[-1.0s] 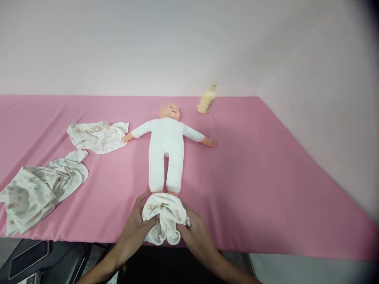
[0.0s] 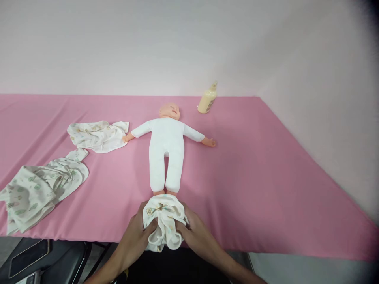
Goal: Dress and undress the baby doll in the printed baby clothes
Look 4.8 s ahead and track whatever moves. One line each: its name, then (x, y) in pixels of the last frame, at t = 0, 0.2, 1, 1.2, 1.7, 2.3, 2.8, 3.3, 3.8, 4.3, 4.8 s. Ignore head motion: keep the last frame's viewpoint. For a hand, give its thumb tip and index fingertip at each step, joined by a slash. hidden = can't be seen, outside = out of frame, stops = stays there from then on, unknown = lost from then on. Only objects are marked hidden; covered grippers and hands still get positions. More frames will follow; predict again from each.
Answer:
white baby pants with yellow animal print: (164, 222) (164, 222) (169, 228) (179, 195) (142, 168) (147, 171) (132, 156) hidden (117, 160) (178, 150) (103, 160)
left hand: (158, 216)/(156, 199) (158, 216)/(157, 199) (115, 218)/(148, 188) (128, 156)/(140, 153) (93, 148)/(96, 130) (105, 145)/(107, 136) (86, 132)/(83, 129) (80, 158)/(65, 125) (117, 161)/(67, 93) (172, 195)/(182, 177) (102, 129)/(106, 113)
right hand: (174, 218)/(165, 200) (174, 219)/(165, 201) (207, 229)/(184, 193) (235, 165)/(192, 164) (186, 145)/(172, 141) (163, 112)/(182, 121) (162, 105)/(187, 108) (71, 178)/(72, 101) unknown

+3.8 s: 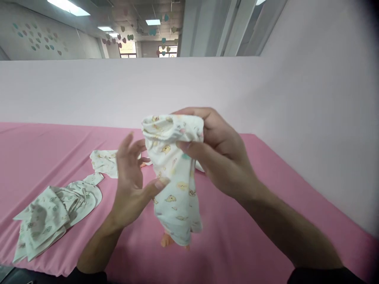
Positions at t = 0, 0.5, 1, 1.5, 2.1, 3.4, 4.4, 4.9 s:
white baby pants with yellow animal print: (175, 174) (197, 174) (153, 179) (115, 143) (108, 156) (118, 151) stops
white baby shirt with green print: (83, 196) (83, 196) (83, 196) (83, 196) (83, 196) (93, 190) (60, 171) (120, 160)
left hand: (166, 177)/(141, 137) (197, 207)/(201, 196) (147, 156)/(145, 145) (112, 142)/(107, 137) (115, 158)/(99, 156) (82, 190)/(84, 187) (24, 156)/(26, 156) unknown
right hand: (179, 139)/(174, 119) (220, 113)/(223, 104) (183, 191)/(178, 183) (196, 201)/(194, 206) (198, 208)/(195, 208) (198, 212)/(195, 210) stops

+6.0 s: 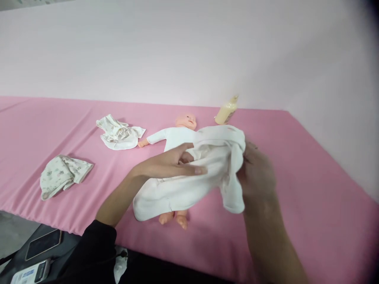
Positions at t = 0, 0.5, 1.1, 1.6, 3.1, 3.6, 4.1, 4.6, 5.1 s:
white baby shirt with green print: (195, 175) (187, 163) (177, 188) (189, 161) (186, 201) (147, 202) (116, 202) (137, 164) (129, 162)
left hand: (205, 172)/(203, 152) (169, 150)/(162, 153) (179, 173)/(186, 168) (145, 145)/(147, 138) (109, 176)/(99, 181) unknown
right hand: (226, 142)/(227, 150) (283, 144)/(266, 143) (191, 172)/(183, 164) (269, 149)/(248, 139) (311, 188)/(296, 199) unknown

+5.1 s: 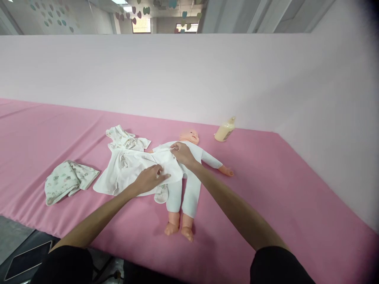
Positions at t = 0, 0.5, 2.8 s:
baby doll with white cloth body: (187, 169) (187, 169) (194, 161)
left hand: (168, 174)/(162, 173) (181, 183)/(171, 162) (172, 154)/(171, 158)
right hand: (172, 151)/(170, 149) (173, 155)/(172, 151) (211, 153)/(198, 152)

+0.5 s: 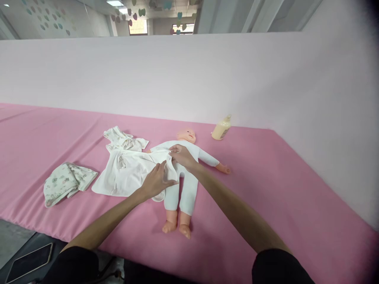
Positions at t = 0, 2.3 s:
baby doll with white cloth body: (185, 167) (191, 160)
left hand: (178, 182)/(168, 162) (168, 154)/(169, 157)
right hand: (169, 154)/(169, 150) (207, 152)/(194, 152)

